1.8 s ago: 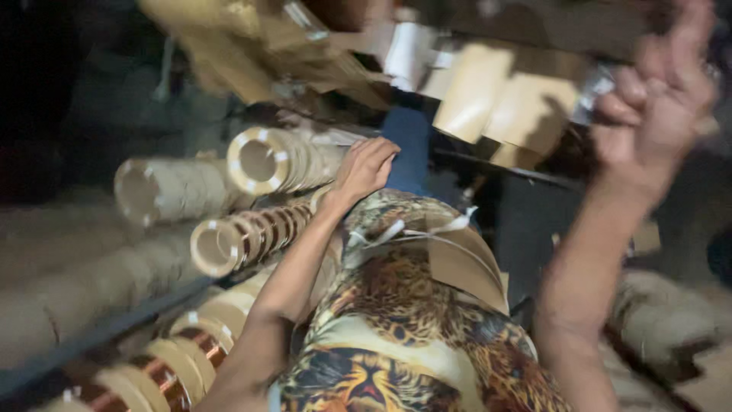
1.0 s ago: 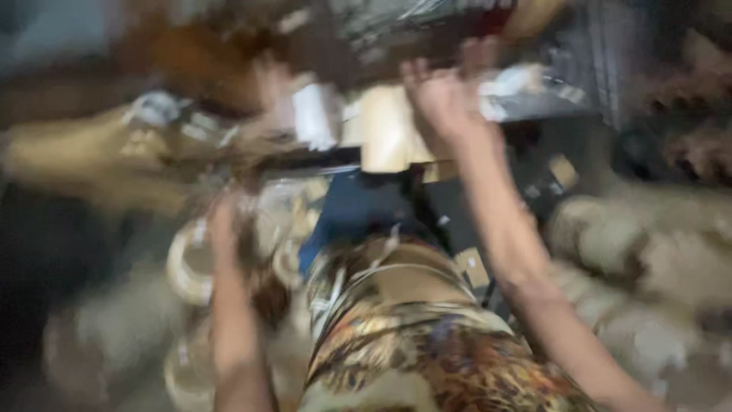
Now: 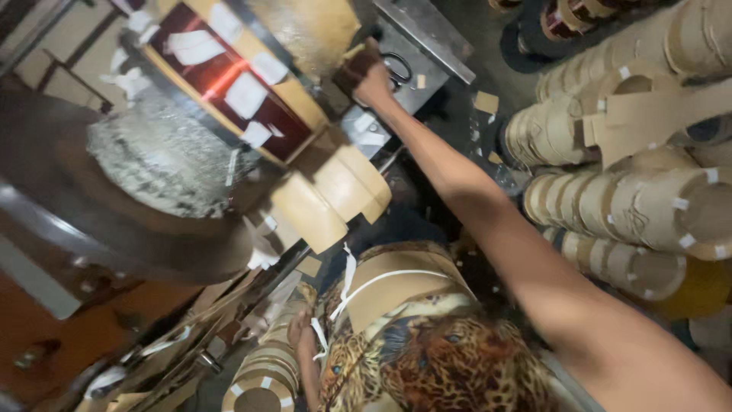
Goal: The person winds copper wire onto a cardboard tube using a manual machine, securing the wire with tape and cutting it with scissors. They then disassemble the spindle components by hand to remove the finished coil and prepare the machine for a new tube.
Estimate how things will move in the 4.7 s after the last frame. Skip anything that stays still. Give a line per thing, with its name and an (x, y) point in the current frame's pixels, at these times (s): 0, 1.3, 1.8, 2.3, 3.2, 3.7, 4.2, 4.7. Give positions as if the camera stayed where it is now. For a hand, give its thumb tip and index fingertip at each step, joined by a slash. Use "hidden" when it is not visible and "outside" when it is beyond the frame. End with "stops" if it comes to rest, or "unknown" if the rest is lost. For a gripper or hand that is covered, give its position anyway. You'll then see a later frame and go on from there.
black-handled scissors: (387, 71) (438, 133) (427, 209) (426, 170) (368, 68) stops
thin copper wire strand: hidden (360, 184) (364, 186) (370, 152) (516, 137) (574, 127) stops
left hand: (305, 303)/(309, 305) (394, 221)/(396, 223) (389, 228)/(394, 223) (403, 220)/(411, 220) (498, 109)/(498, 113) outside outside outside
right hand: (349, 90)/(352, 56) (451, 168)/(454, 166) (479, 254)/(456, 203) (457, 186)/(465, 170) (529, 154)/(520, 150) (584, 132)/(576, 134) stops

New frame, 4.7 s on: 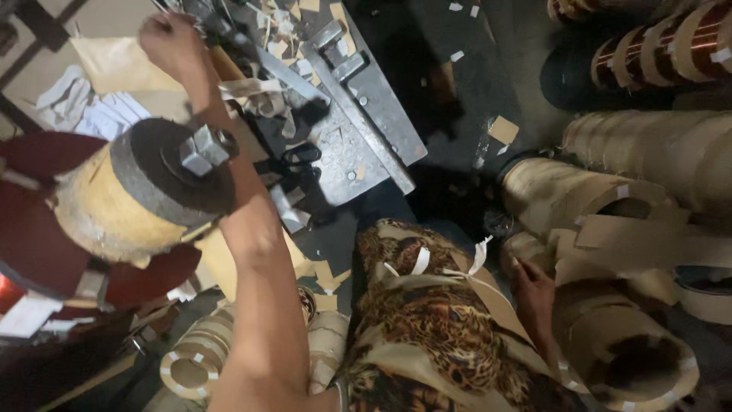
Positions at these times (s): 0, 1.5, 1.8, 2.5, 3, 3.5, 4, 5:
thin copper wire strand: (511, 255) (467, 256) (454, 255) (381, 299) (390, 323) (364, 341) (361, 342) (358, 339)
thin white insulating sleeve: hidden hidden hidden (354, 317) (371, 326) (335, 288) (326, 287) (322, 280)
left hand: (203, 27)/(201, 33) (326, 142)/(326, 145) (293, 156)/(291, 150) (368, 307)/(374, 301) (360, 333)/(360, 335) (349, 310)/(360, 308) (343, 311)/(353, 306) (339, 303)/(349, 299)
right hand: (517, 265)/(514, 259) (474, 273)/(471, 266) (460, 281)/(457, 268) (378, 306)/(387, 292) (381, 329)/(389, 316) (371, 368)/(376, 363) (370, 367)/(373, 361) (366, 364)/(368, 357)

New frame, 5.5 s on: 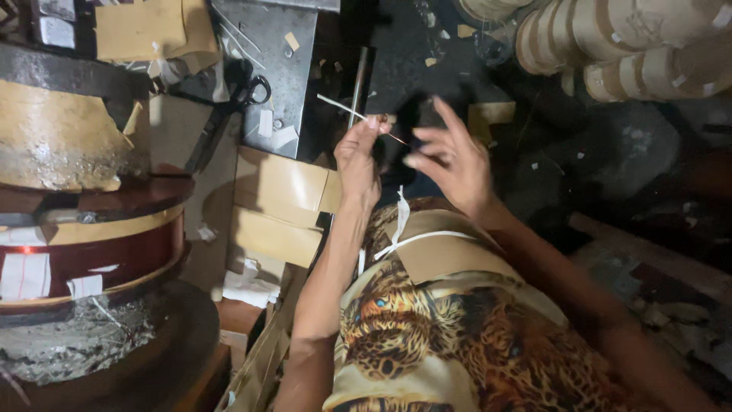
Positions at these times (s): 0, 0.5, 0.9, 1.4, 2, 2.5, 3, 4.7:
copper coil on flanged spindle: (89, 254) (89, 254) (89, 254) (89, 254) (71, 218) (56, 213) (46, 240) (42, 237)
large metal handwheel disc: (137, 372) (137, 372) (137, 372) (137, 372) (2, 401) (13, 380) (16, 396) (116, 380)
thin copper wire strand: (397, 140) (384, 133) (402, 145) (340, 97) (209, 104) (224, 96) (89, 236) outside
thin white insulating sleeve: (342, 106) (418, 147) (435, 150) hidden hidden hidden (73, 225) hidden
left hand: (378, 125)/(387, 122) (371, 121)/(386, 115) (392, 160)/(388, 134) (436, 151)/(419, 134) outside outside outside (149, 234)/(23, 328)
right hand: (418, 162)/(437, 110) (450, 161)/(462, 131) (464, 157)/(469, 138) (508, 127)/(504, 92) (225, 259)/(209, 240) (263, 230)/(235, 217) (107, 236)/(109, 236) outside

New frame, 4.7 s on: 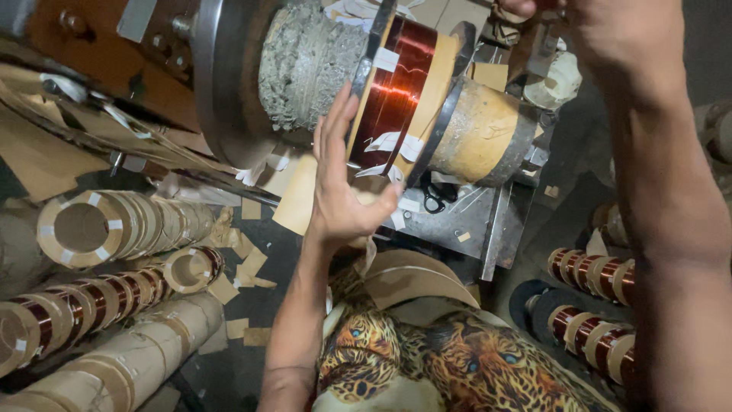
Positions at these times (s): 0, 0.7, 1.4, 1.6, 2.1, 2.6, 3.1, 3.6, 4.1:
copper coil on flanged spindle: (398, 101) (385, 109) stops
thin copper wire strand: (486, 40) (441, 93) (370, 163) (363, 187) (352, 214) (383, 202) (381, 226) (376, 244) (372, 250)
thin white insulating sleeve: hidden hidden hidden hidden hidden hidden (392, 259) (368, 312) (345, 349)
left hand: (394, 190)/(351, 103) (376, 204)/(364, 194) (371, 197)/(369, 195) (358, 215)/(357, 212) (368, 233)/(368, 224) (371, 253)/(377, 249) (373, 264)/(379, 265) (374, 275)/(377, 275) (368, 288)/(372, 286)
right hand: outside (459, 75)/(460, 69) (526, 150)/(530, 136) (508, 208)/(515, 194) (467, 210)/(464, 201) (386, 231)/(385, 224) (404, 268)/(408, 261) (363, 313)/(381, 306) (360, 318)/(389, 313)

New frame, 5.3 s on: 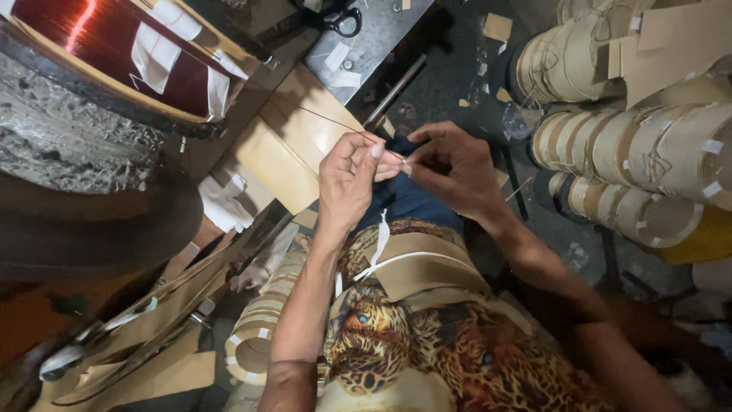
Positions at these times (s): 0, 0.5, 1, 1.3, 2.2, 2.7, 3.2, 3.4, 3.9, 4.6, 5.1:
copper coil on flanged spindle: (120, 44) (120, 44) (120, 44) (120, 44) (120, 44) (120, 44) (120, 44) (120, 44) (120, 44) (120, 44) (108, 1)
thin copper wire strand: (341, 124) (340, 124) (335, 127) (323, 113) (259, 64) (323, 142) (322, 132) (324, 138) (304, 150) (234, 63) (235, 59)
thin white insulating sleeve: (406, 162) (405, 163) (398, 163) (373, 150) (293, 107) (289, 120) (260, 93) (257, 93) (258, 94) (245, 84) (242, 80)
left hand: (378, 148)/(382, 143) (377, 146)/(381, 144) (370, 149)/(377, 146) (367, 152)/(370, 147) (277, 93)/(284, 84) (299, 131)/(295, 109) (282, 108)/(282, 97) (284, 112)/(287, 100) (318, 182)/(320, 166) outside outside
right hand: (410, 167)/(415, 140) (411, 167)/(414, 142) (402, 163)/(406, 137) (383, 160)/(381, 137) (334, 114)/(323, 101) (345, 158)/(342, 160) (339, 146)/(334, 145) (341, 154)/(336, 153) (337, 148)/(303, 142) (283, 103)/(269, 106) (279, 110)/(268, 110)

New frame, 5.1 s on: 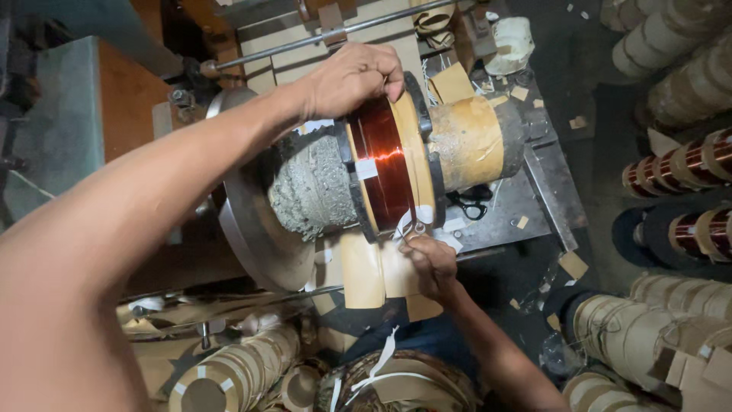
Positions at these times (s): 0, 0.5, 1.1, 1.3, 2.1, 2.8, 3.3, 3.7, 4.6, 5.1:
thin copper wire strand: (412, 208) (411, 220) (405, 206) (404, 191) (405, 176) (405, 177) (405, 172) (411, 178) (399, 166) (404, 165)
thin white insulating sleeve: (413, 227) (412, 229) (415, 227) (416, 216) (414, 196) (418, 194) (421, 187) (422, 187) (415, 187) hidden
left hand: (378, 87)/(389, 96) (390, 192)/(428, 153) (385, 148)/(400, 146) (356, 118)/(391, 123) (364, 99)/(390, 105) (383, 155)/(354, 155) (376, 160)/(332, 168) (402, 134)/(361, 152) (391, 125)/(331, 143) (400, 174)/(361, 175)
right hand: (415, 250)/(408, 246) (416, 257)/(407, 253) (410, 268)/(401, 266) (405, 258)/(396, 254) (402, 249)/(400, 245) (405, 250)/(408, 248) (412, 249)/(408, 242) (407, 249)/(403, 244) (396, 248)/(391, 241) (399, 242)/(381, 234)

